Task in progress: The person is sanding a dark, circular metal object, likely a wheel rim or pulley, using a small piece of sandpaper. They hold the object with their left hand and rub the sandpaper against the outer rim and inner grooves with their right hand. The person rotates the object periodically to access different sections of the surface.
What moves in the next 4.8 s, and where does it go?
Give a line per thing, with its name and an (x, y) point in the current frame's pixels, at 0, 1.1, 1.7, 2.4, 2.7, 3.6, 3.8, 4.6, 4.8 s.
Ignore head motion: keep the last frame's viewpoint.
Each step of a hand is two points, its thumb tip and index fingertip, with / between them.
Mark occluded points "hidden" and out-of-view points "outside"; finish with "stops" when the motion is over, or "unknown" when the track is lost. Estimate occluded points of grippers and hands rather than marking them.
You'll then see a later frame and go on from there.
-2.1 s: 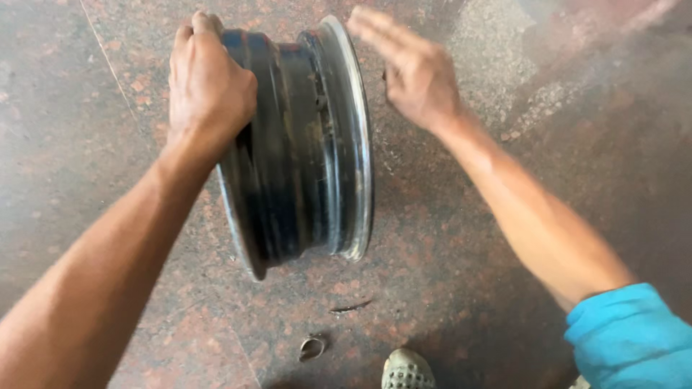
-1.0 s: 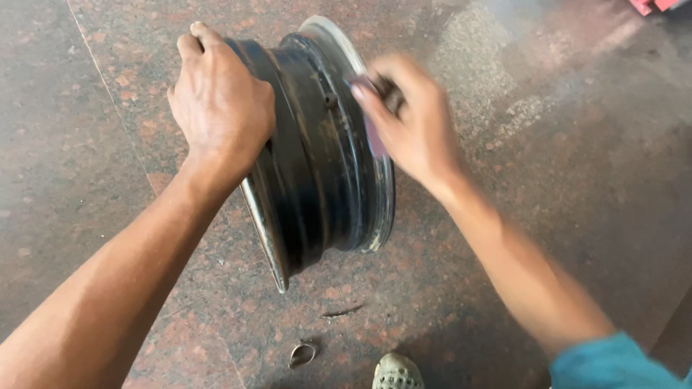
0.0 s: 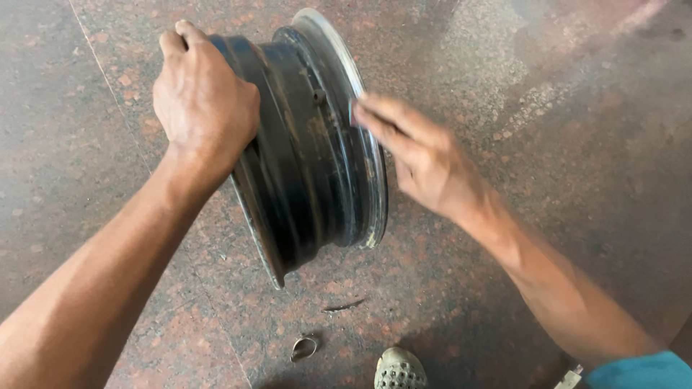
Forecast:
black metal wheel rim: (301, 149) (290, 159) (291, 161) (294, 150) (292, 156) (290, 151) (286, 157) (288, 156) (284, 145)
small maroon sandpaper piece: (363, 119) (343, 88) (367, 98) (358, 107) (358, 102) (359, 81) (360, 113) (356, 142) (350, 78)
left hand: (223, 89)/(167, 22) (209, 96)/(183, 33) (213, 92)/(191, 30) (213, 83)/(189, 26) (215, 90)/(189, 31) (215, 87)/(194, 22) (217, 81)/(198, 22) (214, 68)/(199, 25) (217, 74)/(204, 45)
right hand: (385, 124)/(351, 109) (380, 106)/(342, 88) (389, 110)/(355, 81) (380, 108)/(343, 94) (371, 106)/(336, 90) (374, 103)/(341, 83) (381, 120)/(345, 106) (381, 145)/(352, 128) (383, 129)/(352, 102)

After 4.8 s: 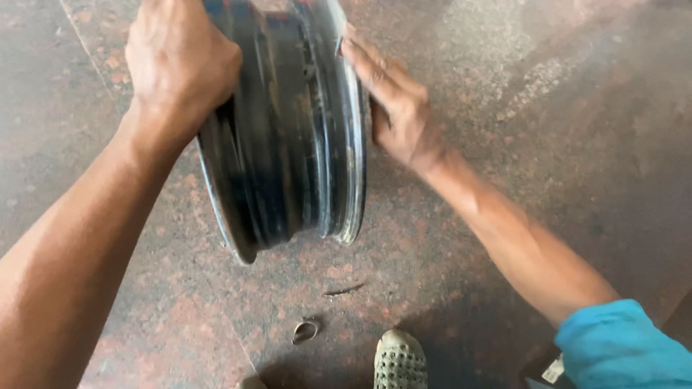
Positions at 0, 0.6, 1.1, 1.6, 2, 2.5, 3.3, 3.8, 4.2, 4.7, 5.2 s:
small maroon sandpaper piece: (344, 50) (339, 49) (357, 90) (406, 16) (346, 56) (333, 55) (334, 52) (368, 1) (352, 86) (338, 84) (337, 102)
left hand: (206, 48)/(191, 18) (206, 39)/outside (202, 37)/outside (214, 6)/outside outside (212, 1)/outside (205, 24)/outside (197, 25)/outside (200, 19)/outside (188, 32)/outside (184, 30)/outside
right hand: (380, 105)/(346, 74) (367, 101)/(340, 78) (384, 99)/(343, 74) (405, 32)/outside (359, 70)/(344, 50) (337, 91)/(335, 47) (336, 95)/(336, 52) (361, 26)/outside (356, 73)/(353, 75) (340, 76)/(353, 100) (340, 82)/(349, 110)

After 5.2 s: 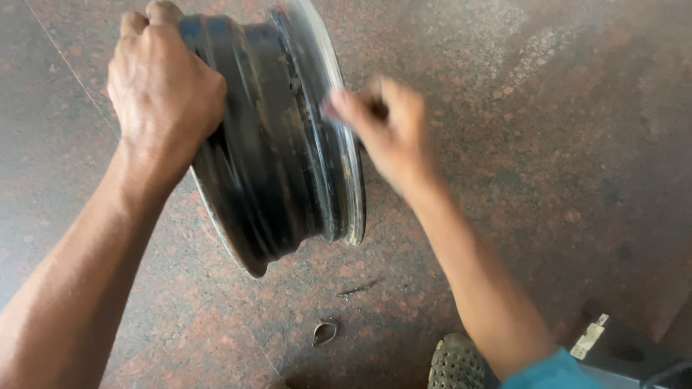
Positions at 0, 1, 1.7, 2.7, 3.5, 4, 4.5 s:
small maroon sandpaper piece: (335, 109) (335, 112) (333, 120) (326, 69) (332, 92) (334, 81) (326, 62)
left hand: (179, 57)/(158, 8) (186, 72)/(160, 13) (189, 77)/(156, 15) (190, 78)/(154, 7) (197, 75)/(166, 26) (200, 92)/(152, 16) (201, 99)/(157, 24)
right hand: (336, 90)/(348, 115) (333, 90)/(360, 111) (336, 100)/(365, 116) (336, 63)/(359, 80) (332, 69)/(360, 89) (329, 60)/(358, 79) (321, 51)/(351, 67)

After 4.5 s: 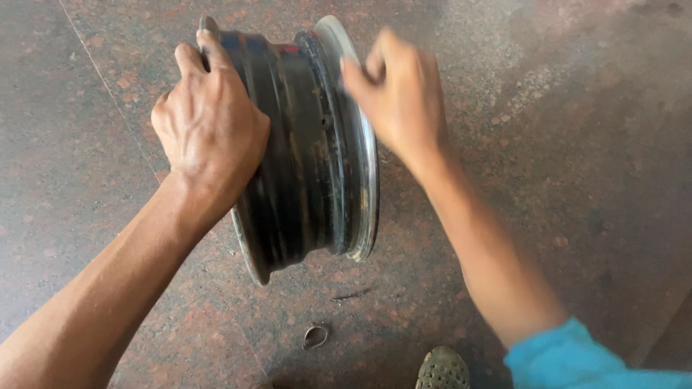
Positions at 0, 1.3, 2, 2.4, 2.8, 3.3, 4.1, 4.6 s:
black metal wheel rim: (298, 149) (300, 150) (298, 150) (293, 129) (294, 130) (289, 126) (290, 139) (290, 137)
small maroon sandpaper piece: (348, 80) (353, 85) (350, 74) (363, 119) (359, 144) (390, 114) (365, 107) (365, 143)
left hand: (222, 105)/(187, 30) (223, 94)/(191, 17) (224, 104)/(184, 26) (215, 54)/outside (217, 57)/outside (211, 45)/(209, 34) (206, 52)/(211, 49) (209, 57)/(203, 32)
right hand: (344, 70)/(372, 88) (358, 76)/(384, 97) (349, 68)/(378, 86) (358, 102)/(383, 126) (362, 120)/(387, 145) (398, 123)/(402, 105) (369, 135)/(373, 111) (360, 140)/(366, 115)

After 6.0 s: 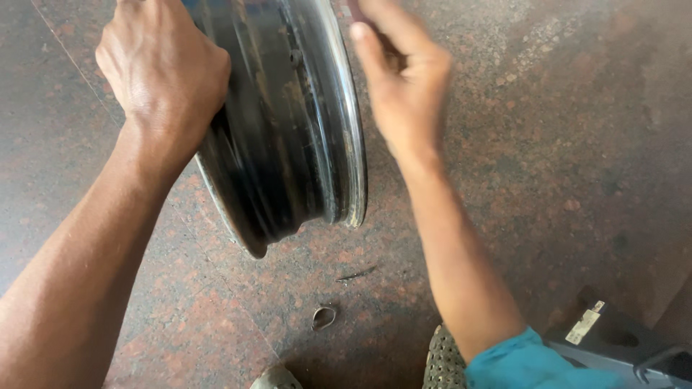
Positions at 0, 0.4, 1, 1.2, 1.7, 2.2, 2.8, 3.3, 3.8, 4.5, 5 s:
small maroon sandpaper piece: (357, 15) (364, 86) (351, 119) (341, 95) (343, 84) (351, 124) (353, 116) (348, 71) (356, 117) (349, 88) (353, 118)
left hand: (182, 38)/(173, 19) (183, 31)/(180, 27) (169, 36)/(172, 24) (175, 39)/(174, 34) (174, 41)/(171, 27) (178, 36)/(166, 15) (187, 57)/outside (187, 43)/outside (187, 49)/outside (183, 44)/(161, 4) (185, 41)/(174, 13)
right hand: (360, 45)/(364, 17) (370, 99)/(363, 80) (348, 132)/(350, 103) (342, 122)/(343, 98) (346, 122)/(347, 96) (346, 132)/(346, 107) (346, 125)/(346, 97) (348, 121)/(349, 96) (350, 129)/(349, 105) (350, 125)/(349, 100) (343, 126)/(341, 105)

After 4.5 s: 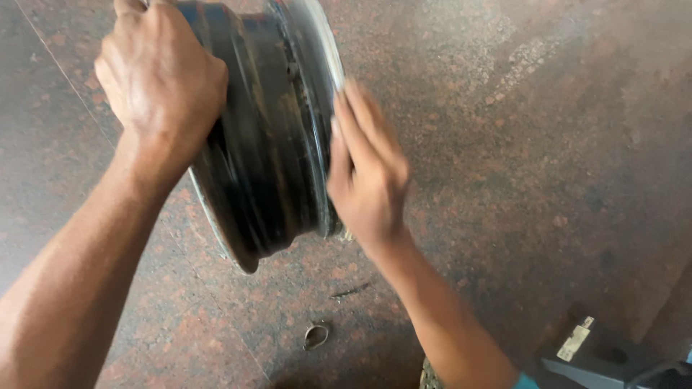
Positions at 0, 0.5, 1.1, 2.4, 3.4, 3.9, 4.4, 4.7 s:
black metal wheel rim: (262, 128) (265, 130) (277, 127) (283, 138) (274, 155) (275, 139) (266, 136) (281, 127)
small maroon sandpaper piece: (341, 97) (344, 126) (370, 134) (323, 52) (331, 43) (347, 106) (324, 58) (334, 47)
left hand: (175, 53)/(153, 14) (177, 51)/(167, 23) (189, 67)/(212, 27) (206, 96)/(147, 47) (204, 137)/(159, 82) (195, 67)/(171, 44) (200, 108)/(156, 67) (227, 143)/(170, 91)
right hand: (341, 133)/(340, 109) (334, 134)/(332, 113) (368, 111)/(370, 101) (305, 29)/(326, 30) (306, 39)/(321, 46) (323, 87)/(337, 91) (298, 11)/(322, 46) (312, 8)/(339, 46)

